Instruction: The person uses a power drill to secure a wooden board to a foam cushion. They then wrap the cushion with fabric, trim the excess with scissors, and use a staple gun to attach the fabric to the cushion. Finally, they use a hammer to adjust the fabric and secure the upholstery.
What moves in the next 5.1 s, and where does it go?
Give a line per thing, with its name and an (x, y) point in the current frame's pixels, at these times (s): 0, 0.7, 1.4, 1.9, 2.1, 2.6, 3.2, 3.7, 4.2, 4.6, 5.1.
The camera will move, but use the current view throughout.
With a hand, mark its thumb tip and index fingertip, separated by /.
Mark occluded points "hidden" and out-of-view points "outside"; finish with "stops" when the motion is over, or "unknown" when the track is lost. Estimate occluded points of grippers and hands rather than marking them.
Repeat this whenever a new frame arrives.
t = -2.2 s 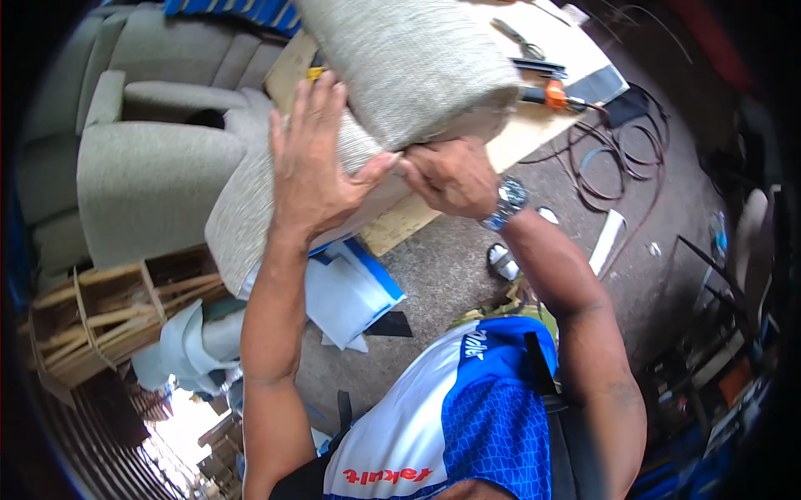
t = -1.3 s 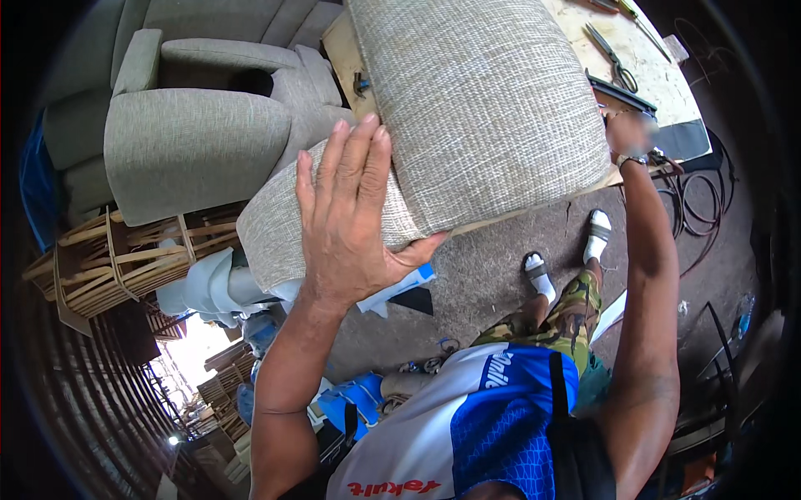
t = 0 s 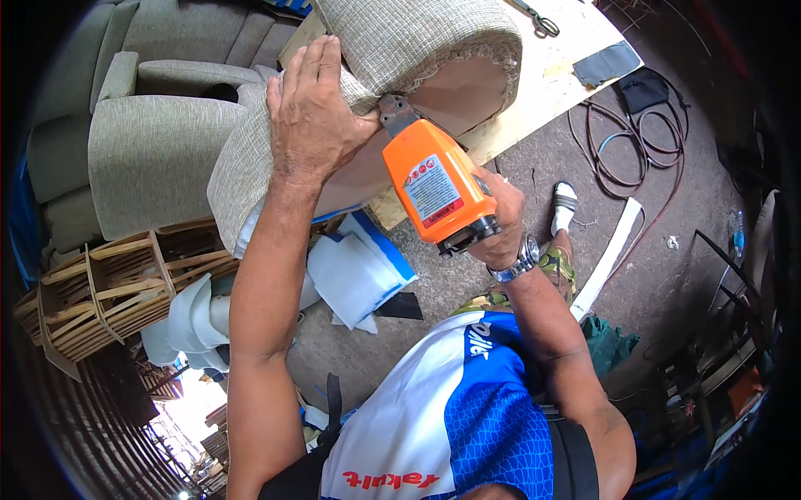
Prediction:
beige upholstered L-shaped sofa section: (382, 75) (376, 68) (363, 40) (379, 8) (376, 11) (375, 24) (380, 22) (337, 4) (325, 29) (293, 38) (334, 19)
orange pneumatic staple gun: (434, 179) (440, 176) (542, 164) (584, 102) (574, 60) (571, 64) (589, 49) stops
left hand: (368, 98)/(333, 39) (378, 103)/(332, 37) (407, 102)/(332, 34) (403, 129)/(335, 79) (404, 138)/(338, 98) (401, 148)/(371, 138) (323, 81)/(307, 88) (318, 86)/(313, 85) (304, 124)/(272, 112) (253, 143)/(272, 163) (258, 183)/(296, 175)
right hand: (437, 206)/(452, 157) (442, 190)/(455, 151) (554, 181)/(558, 149) (587, 146)/(593, 109) (583, 97)/(579, 68) (573, 102)/(575, 68) (542, 48)/(539, 46) (514, 64)/(512, 65) outside (393, 33)/(372, 1) (420, 22)/outside

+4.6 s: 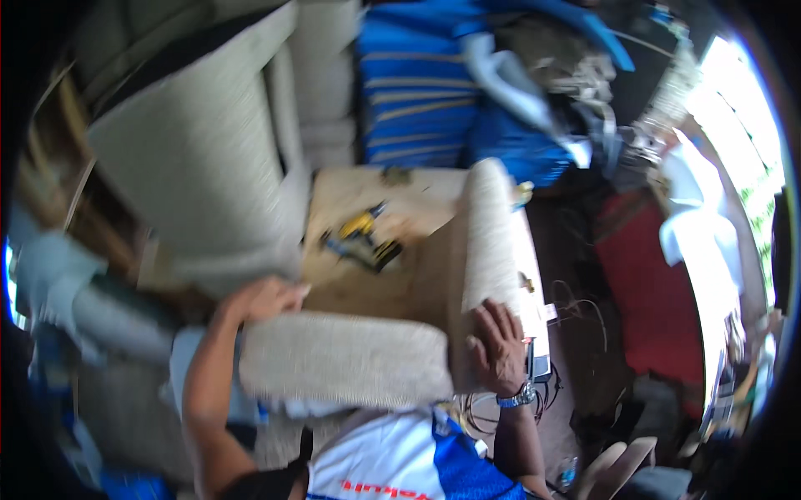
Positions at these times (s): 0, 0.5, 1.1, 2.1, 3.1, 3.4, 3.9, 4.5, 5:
beige upholstered L-shaped sofa section: (451, 319) (468, 320) (503, 319) (462, 304) (484, 335) (517, 369) (497, 333) (480, 330) (486, 334)
blue-handled claw hammer: (348, 251) (348, 251) (348, 251) (345, 249) (366, 258) (487, 404) (578, 425) (574, 367) (603, 358)
left hand: (302, 290)/(292, 311) (276, 322)/(304, 338) (326, 357)/(340, 363) (359, 263)/(362, 249) (365, 272)/(366, 253) (446, 385)/(467, 402) (457, 412)/(487, 363) (448, 402)/(483, 369) (446, 403)/(485, 371)
right hand: (472, 341)/(480, 310) (486, 342)/(499, 309) (568, 321)/(554, 309) (516, 326)/(552, 306) (541, 310)/(546, 298) (570, 347)/(518, 316) (555, 414)/(563, 396) (565, 366)/(567, 340) (575, 368)/(588, 336)

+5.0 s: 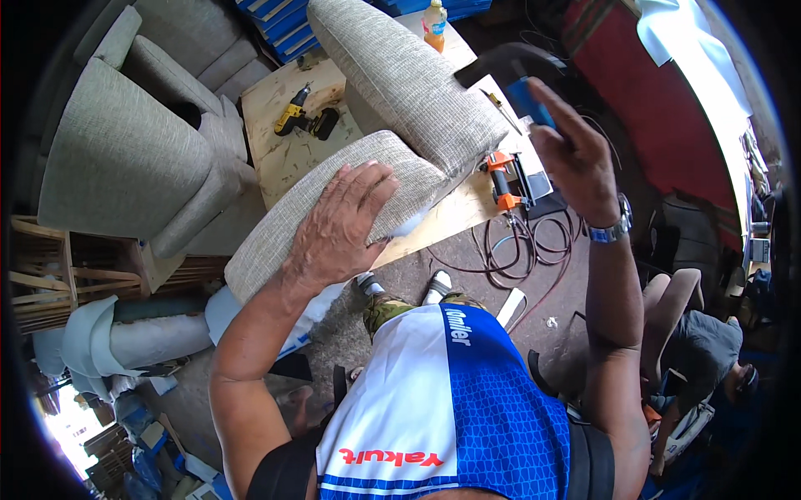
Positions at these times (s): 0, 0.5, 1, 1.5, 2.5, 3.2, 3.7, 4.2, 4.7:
beige upholstered L-shaped sofa section: (394, 144) (388, 139) (391, 142) (380, 149) (409, 144) (406, 166) (352, 182) (357, 180) (352, 170)
blue-handled claw hammer: (532, 106) (492, 180) (506, 283) (488, 150) hidden hidden hidden hidden hidden
left hand: (380, 240)/(395, 183) (382, 242)/(393, 180) (331, 178)/(308, 147) (249, 230)/(244, 239) (264, 249)/(286, 243) (290, 249)/(302, 242) (263, 239)/(278, 245) (248, 223)/(266, 226) (271, 251)/(287, 254)
right hand: (526, 149)/(519, 99) (503, 210)/(495, 168) (498, 291)/(496, 299) (486, 166)/(489, 175) (506, 169)/(505, 156) (496, 205)/(491, 193) (358, 350)/(360, 330) (332, 336)/(343, 331) (331, 333)/(339, 333)

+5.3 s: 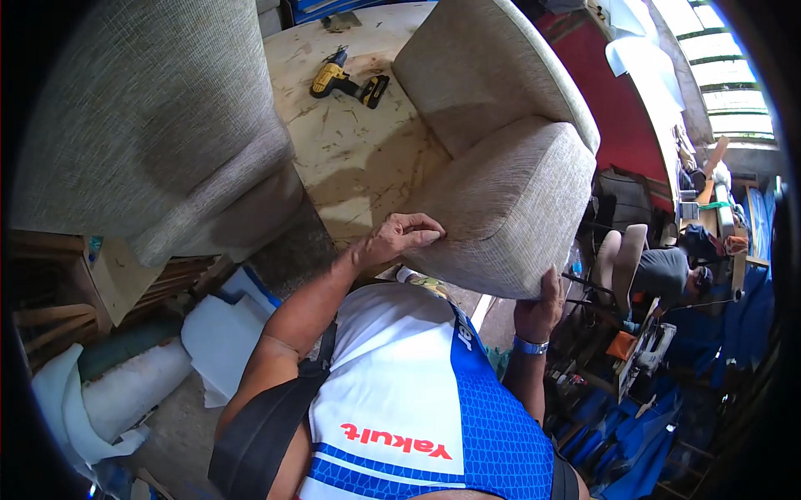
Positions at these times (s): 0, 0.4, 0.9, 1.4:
beige upholstered L-shaped sofa section: (507, 144) (510, 138) (528, 134) (511, 137)
left hand: (431, 235)/(440, 237) (466, 160)/(471, 165) (532, 134)/(539, 125) (459, 232)/(483, 198)
right hand: (549, 276)/(540, 268) (525, 296)/(510, 280) (506, 300)/(491, 299) (508, 288)/(494, 280)

